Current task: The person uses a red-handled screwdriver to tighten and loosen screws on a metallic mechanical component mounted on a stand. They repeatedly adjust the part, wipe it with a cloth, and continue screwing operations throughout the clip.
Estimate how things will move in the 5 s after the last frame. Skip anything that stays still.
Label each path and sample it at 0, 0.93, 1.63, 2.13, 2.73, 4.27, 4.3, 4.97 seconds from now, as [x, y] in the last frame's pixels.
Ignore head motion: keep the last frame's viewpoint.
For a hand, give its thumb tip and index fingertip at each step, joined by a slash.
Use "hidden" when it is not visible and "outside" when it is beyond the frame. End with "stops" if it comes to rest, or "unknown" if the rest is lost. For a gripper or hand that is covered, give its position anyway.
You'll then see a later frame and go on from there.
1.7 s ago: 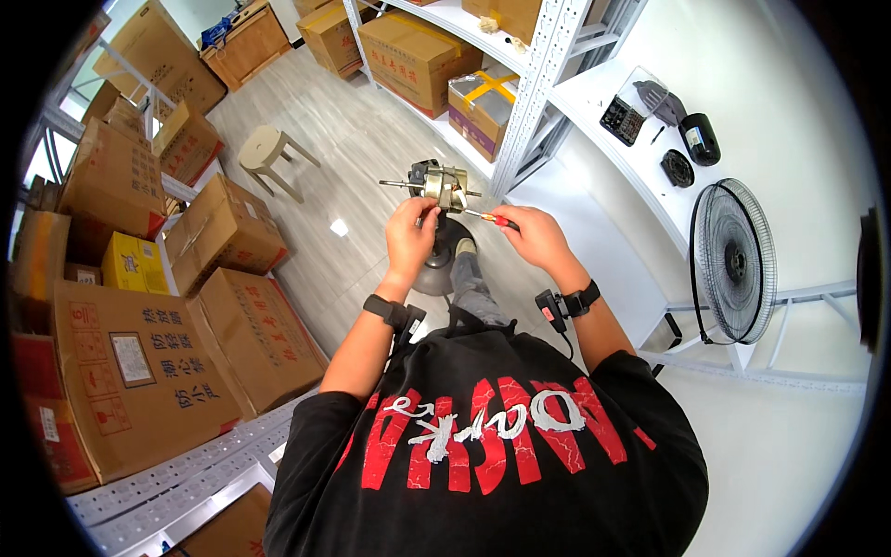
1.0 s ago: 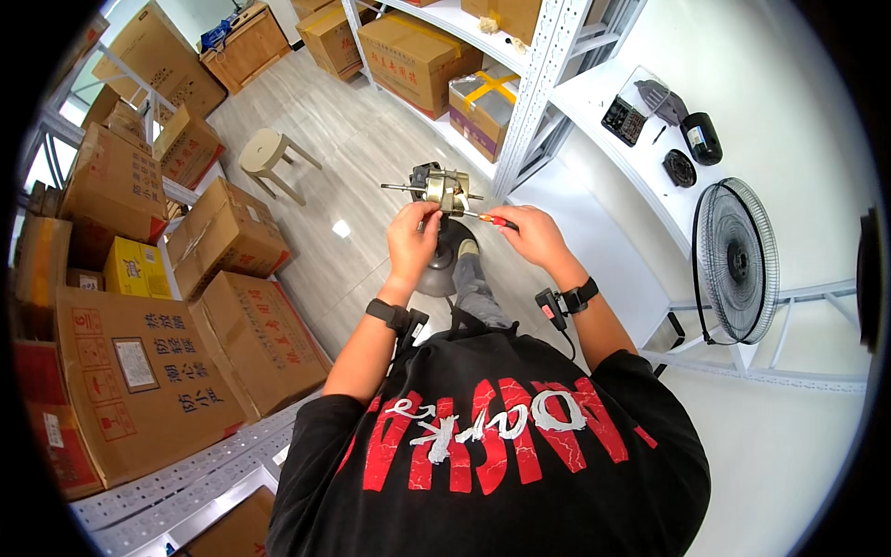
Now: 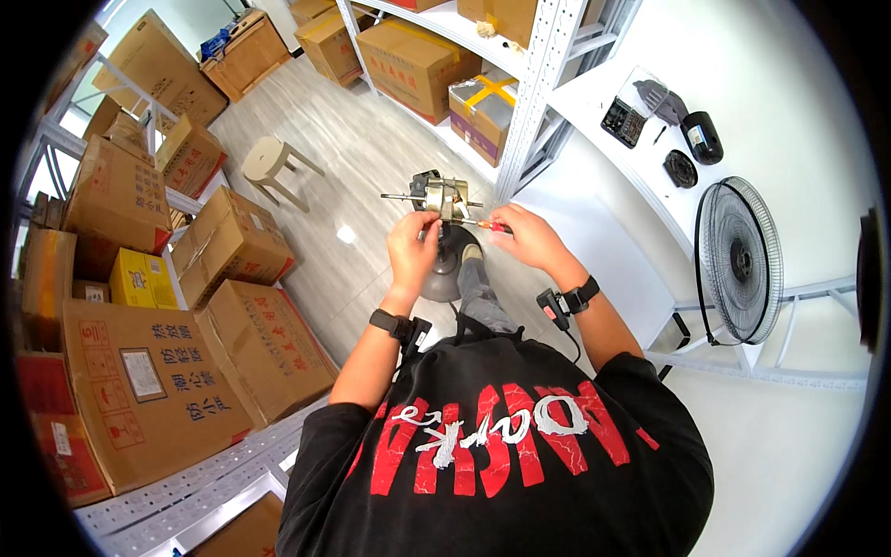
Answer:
red-handled screwdriver: [491, 226] [493, 229] [490, 228] [492, 229] [491, 230] [477, 234] [477, 234] [472, 226]
left hand: [437, 222]/[434, 216] [436, 221]/[434, 217] [437, 221]/[435, 215] [437, 221]/[435, 215] [437, 221]/[433, 215] [430, 217]/[428, 212] [430, 217]/[427, 211] [420, 207]/[420, 201]
right hand: [494, 237]/[498, 220] [498, 234]/[506, 225] [495, 238]/[505, 228] [502, 238]/[512, 226] [496, 241]/[507, 232] [480, 247]/[492, 242] [479, 247]/[491, 242] [470, 239]/[476, 238]

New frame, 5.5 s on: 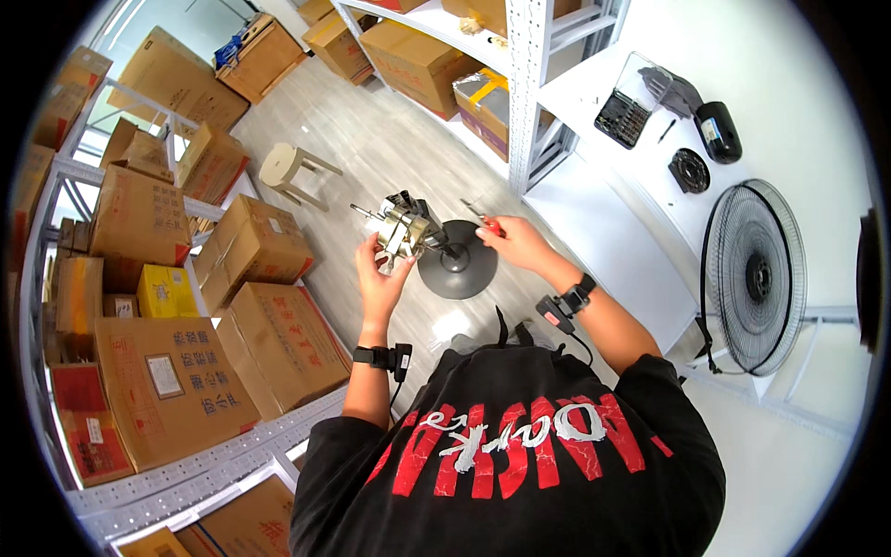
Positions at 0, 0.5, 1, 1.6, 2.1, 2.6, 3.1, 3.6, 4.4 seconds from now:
red-handled screwdriver: [489, 223] [429, 214] [413, 177] [397, 150] [470, 172] [524, 228] [547, 247] [565, 258] [680, 202]
metal fan motor on black stand: [401, 230] [397, 220] [384, 184] [377, 167] [382, 179] [361, 188] [374, 186] [373, 181] [384, 184]
left hand: [406, 258]/[375, 236] [407, 233]/[373, 223] [384, 180]/[369, 191] [373, 154]/[362, 183] [368, 172]/[362, 190] [337, 178]/[342, 184] [372, 167]/[357, 203] [375, 160]/[344, 208] [365, 171]/[357, 216]
right hand: [476, 236]/[487, 238] [422, 227]/[416, 212] [403, 183]/[407, 202] [387, 158]/[401, 183] [459, 182]/[465, 191] [521, 236]/[518, 241] [543, 254]/[538, 256] [559, 263]/[555, 265] [668, 207]/[674, 206]

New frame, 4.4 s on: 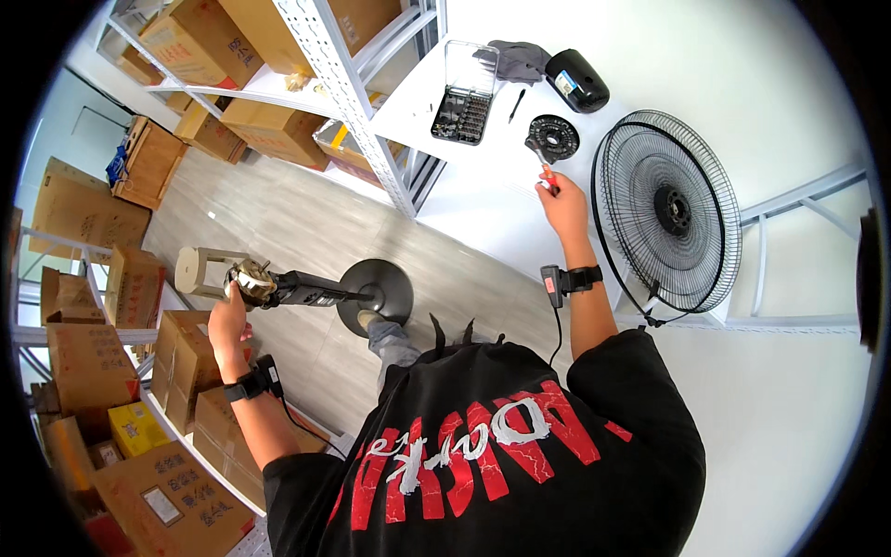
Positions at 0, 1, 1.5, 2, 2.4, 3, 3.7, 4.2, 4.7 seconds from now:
red-handled screwdriver: [548, 177] [469, 112] [458, 109] [457, 116] [445, 122] [453, 119] [450, 121] [452, 114] [435, 90]
left hand: [230, 279]/[243, 320] [243, 293]/[221, 280] [244, 295]/[224, 282] [237, 299]/[223, 285] [237, 300]/[223, 286] [241, 292]/[225, 283] [239, 297]/[225, 283] [240, 294]/[224, 281] [244, 291]/[227, 282]
right hand: [535, 188]/[543, 184] [462, 124]/[468, 123] [456, 119]/[464, 119] [461, 124]/[465, 123] [459, 125]/[462, 125] [466, 131]/[470, 123] [465, 127]/[467, 121] [468, 130]/[470, 117] [440, 108]/[443, 101]

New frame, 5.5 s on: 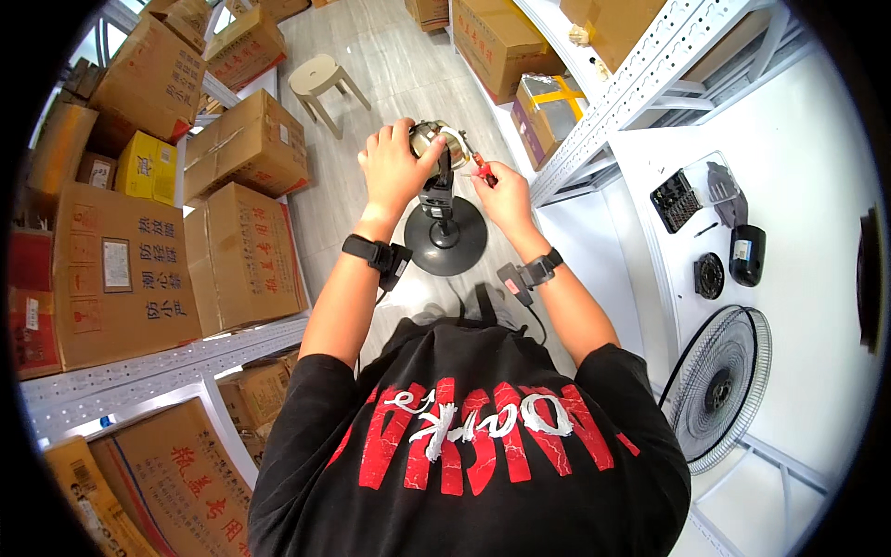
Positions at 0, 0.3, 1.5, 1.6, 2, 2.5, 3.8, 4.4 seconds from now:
red-handled screwdriver: [482, 166] [487, 156] [481, 170] [481, 169] [478, 176] [475, 167] [478, 189] [594, 199]
left hand: [439, 142]/[410, 126] [442, 141]/[414, 127] [438, 150]/[418, 129] [438, 150]/[418, 129] [439, 149]/[418, 129] [447, 147]/[420, 131] [439, 181]/[454, 178] [424, 185]/[440, 175]
right hand: [474, 177]/[480, 175] [466, 170]/[470, 169] [454, 177]/[459, 175] [455, 178]/[458, 175] [456, 186]/[456, 177] [444, 181]/[454, 175] [461, 197]/[457, 182] [594, 216]/[589, 202]

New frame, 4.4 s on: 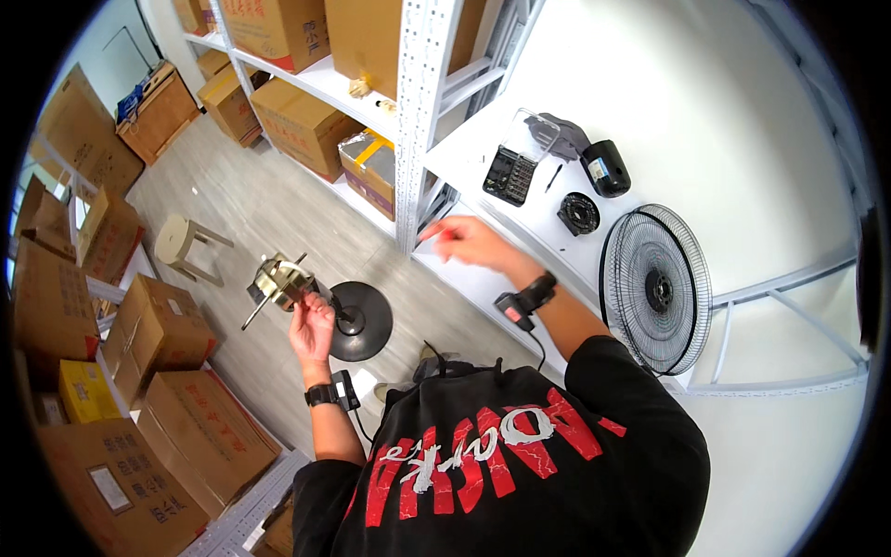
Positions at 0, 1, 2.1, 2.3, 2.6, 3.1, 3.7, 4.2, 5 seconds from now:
red-handled screwdriver: [429, 233] [500, 174] [398, 228] [347, 265] [331, 289] [327, 305] [337, 288] [331, 290] [325, 297]
left hand: [295, 303]/[303, 287] [299, 304]/[306, 295] [302, 302]/[308, 296] [310, 302]/[312, 296] [312, 299]/[312, 296] [312, 298]/[320, 296] [314, 295]/[320, 287] [313, 298]/[318, 290] [301, 313]/[299, 312]
right hand: [436, 246]/[427, 237] [509, 175]/[512, 174] [394, 242]/[390, 235] [351, 275]/[348, 269] [335, 293]/[326, 288] [333, 298]/[319, 296] [332, 291]/[320, 285] [326, 300]/[319, 291] [322, 308]/[314, 295]

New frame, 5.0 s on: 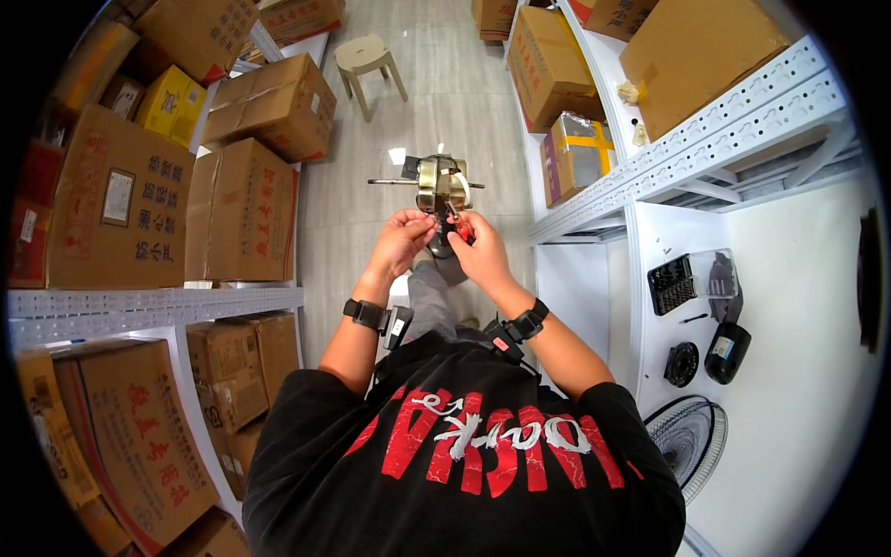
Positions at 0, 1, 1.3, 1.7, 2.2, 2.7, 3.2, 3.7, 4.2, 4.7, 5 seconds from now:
red-handled screwdriver: [461, 227] [464, 229] [464, 231] [469, 225] [473, 220] [485, 211] [481, 233] [482, 224] stops
left hand: [426, 217]/[425, 215] [425, 210]/[430, 208] [428, 211]/[429, 209] [428, 211]/[429, 208] [432, 212]/[435, 206] [433, 207]/[436, 201] [417, 209]/[419, 208] stops
right hand: [450, 233]/[454, 217] [453, 235]/[457, 218] [453, 237]/[456, 218] [455, 233]/[457, 217] [460, 232]/[462, 213] [472, 221]/[470, 204] [498, 248]/[493, 234] [496, 237]/[492, 225] stops

